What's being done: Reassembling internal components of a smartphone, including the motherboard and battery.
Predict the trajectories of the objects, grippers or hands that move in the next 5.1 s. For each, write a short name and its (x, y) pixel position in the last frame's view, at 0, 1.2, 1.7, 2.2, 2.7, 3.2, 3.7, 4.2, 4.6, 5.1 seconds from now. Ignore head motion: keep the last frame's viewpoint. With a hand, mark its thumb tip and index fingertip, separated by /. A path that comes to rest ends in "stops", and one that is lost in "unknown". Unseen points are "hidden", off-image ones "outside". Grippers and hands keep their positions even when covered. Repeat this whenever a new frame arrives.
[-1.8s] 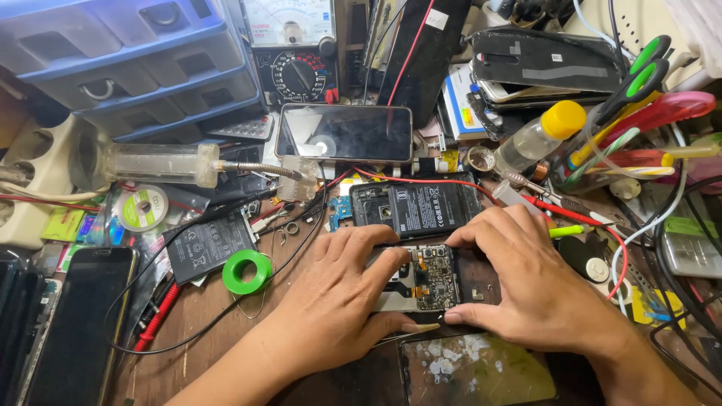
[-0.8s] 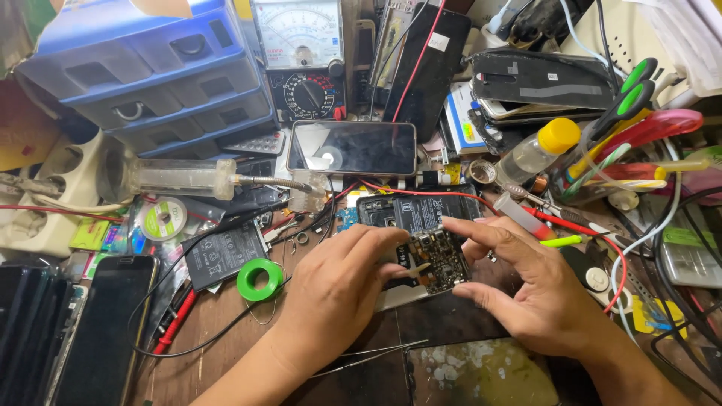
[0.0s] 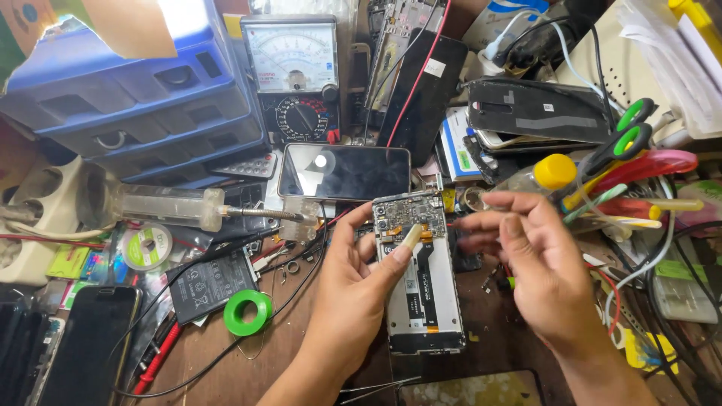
opened smartphone chassis with motherboard: (419, 273) (417, 280) (417, 290) (418, 294) (422, 297) (428, 302) (426, 312) stops
left hand: (404, 246)/(380, 206) (430, 289)/(384, 212) (442, 309)/(393, 215) (448, 321)/(397, 217) (453, 322)/(402, 218) (449, 311)/(436, 247) (457, 321)/(434, 256) (454, 312)/(434, 254) (457, 315)/(434, 262) (451, 314)/(436, 261)
right hand: (508, 220)/(486, 203) (450, 277)/(460, 238) (448, 285)/(475, 239) (448, 292)/(480, 251) (457, 279)/(483, 247) (458, 278)/(483, 242) (459, 289)/(462, 247) (457, 296)/(462, 257) (456, 295)/(460, 255) (460, 296)/(459, 265)

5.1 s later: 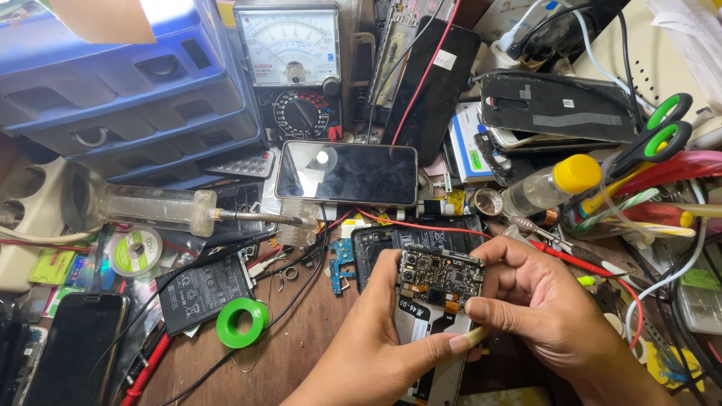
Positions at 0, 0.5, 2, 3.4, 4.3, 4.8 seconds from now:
opened smartphone chassis with motherboard: (433, 325) (434, 325) (424, 322) (437, 313) stops
left hand: (463, 328)/(445, 268) (464, 331)/(448, 264) (460, 323)/(433, 262) (462, 316)/(423, 240) (469, 331)/(424, 242) (476, 342)/(442, 245)
right hand: (470, 305)/(469, 271) (471, 305)/(480, 288) (489, 293)/(475, 274) (481, 276)/(480, 266) (477, 272)/(475, 274) (473, 271)/(477, 275)

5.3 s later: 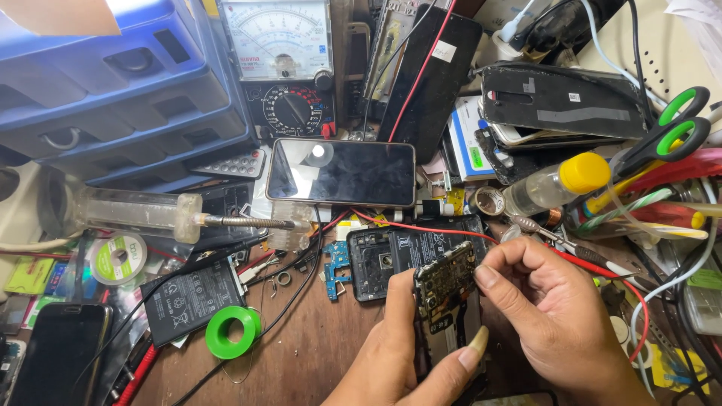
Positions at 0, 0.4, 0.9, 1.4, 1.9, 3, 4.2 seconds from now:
opened smartphone chassis with motherboard: (449, 324) (454, 324) (444, 335) (430, 294) (416, 265) (412, 266) (413, 277)
left hand: (476, 349)/(452, 263) (473, 351)/(457, 271) (455, 322)/(454, 262) (448, 342)/(396, 224) (424, 301)/(470, 288) (425, 303)/(466, 287) (438, 309)/(470, 292)
right hand: (482, 272)/(482, 278) (486, 275)/(490, 282) (484, 291)/(479, 243) (490, 266)/(491, 231) (486, 274)/(496, 246) (482, 276)/(484, 255) (476, 284)/(494, 271)

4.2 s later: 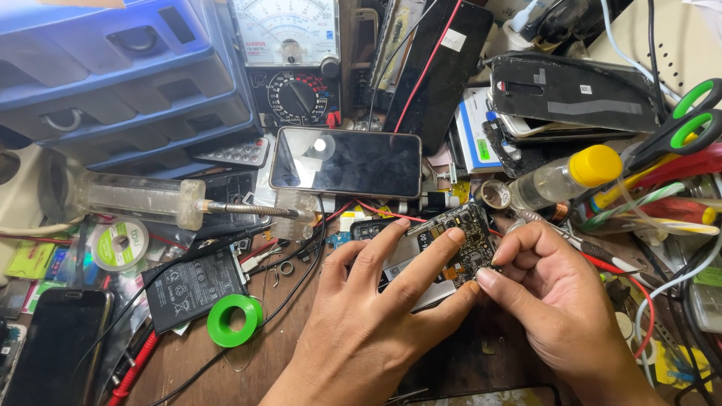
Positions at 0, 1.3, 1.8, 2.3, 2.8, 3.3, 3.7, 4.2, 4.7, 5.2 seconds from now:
opened smartphone chassis with motherboard: (420, 268) (389, 233) (394, 312) (388, 310) (390, 327) (387, 320) stops
metal tweezers: (404, 395) (459, 399) (537, 305) (546, 295) (554, 315) (530, 357) (536, 343) (546, 338) (545, 329) (549, 339)
left hand: (445, 300)/(478, 283) (402, 263)/(438, 231) (398, 345)/(426, 329) (400, 348)/(413, 330) (390, 354)/(404, 348) (411, 368)/(428, 358) (420, 370)/(426, 359) (418, 363)/(427, 343) (422, 365)/(427, 340) (423, 357)/(427, 338)
right hand: (482, 277)/(501, 264) (493, 383)/(487, 374) (555, 292)/(530, 293) (503, 324)/(498, 302) (512, 332)/(506, 308) (488, 375)/(482, 361) (491, 362)/(484, 345) (499, 356)/(491, 339) (513, 343)/(497, 341) (518, 355)/(486, 335)

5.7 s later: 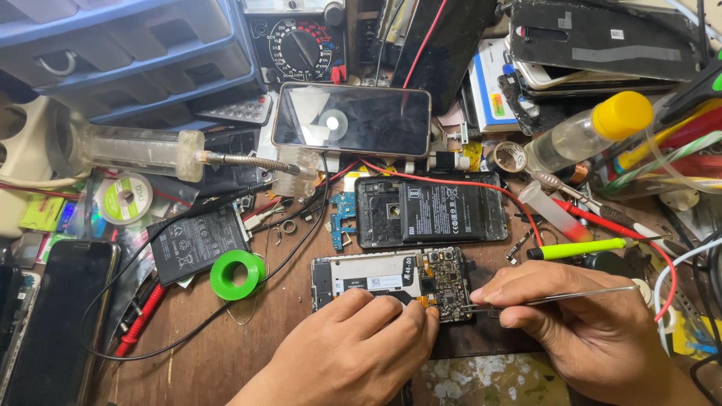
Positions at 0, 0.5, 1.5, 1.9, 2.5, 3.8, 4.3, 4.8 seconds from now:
metal tweezers: (551, 298) (549, 295) (521, 274) stops
right hand: (506, 321)/(490, 299) (498, 318)/(494, 307) (478, 294)/(465, 295) stops

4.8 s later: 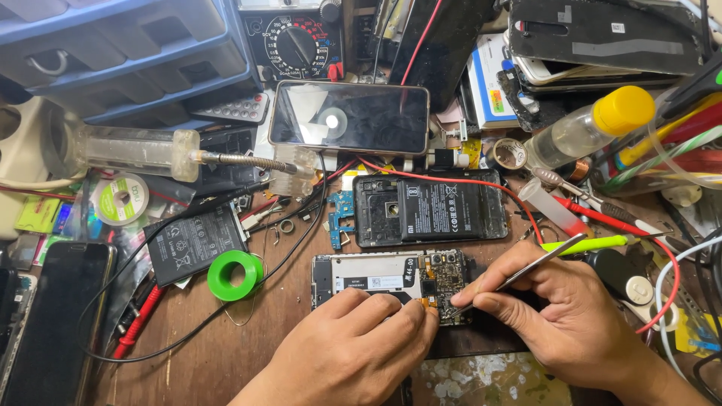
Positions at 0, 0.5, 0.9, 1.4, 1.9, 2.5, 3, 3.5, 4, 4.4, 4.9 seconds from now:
metal tweezers: (520, 273) (519, 273) (518, 274) (520, 274) (520, 273) (519, 274) (528, 285) (518, 293) (513, 292) stops
left hand: (419, 335)/(432, 308) (418, 333)/(432, 310) (418, 333)/(432, 310) (420, 333)/(432, 308) (422, 333)/(434, 312) (418, 332)/(432, 311) (418, 344)/(394, 322) (406, 325)/(389, 324) (400, 319)/(391, 325) (399, 321)/(387, 329) (400, 331)/(409, 331)
right hand: (476, 298)/(467, 297) (476, 298)/(466, 297) (475, 297)/(464, 299) (474, 301)/(465, 298) (475, 298)/(468, 299) (474, 299)/(465, 299) (477, 314)/(465, 299) (467, 316)/(457, 307) (467, 319)/(466, 313) (465, 313)/(455, 311) (465, 315)/(456, 309)

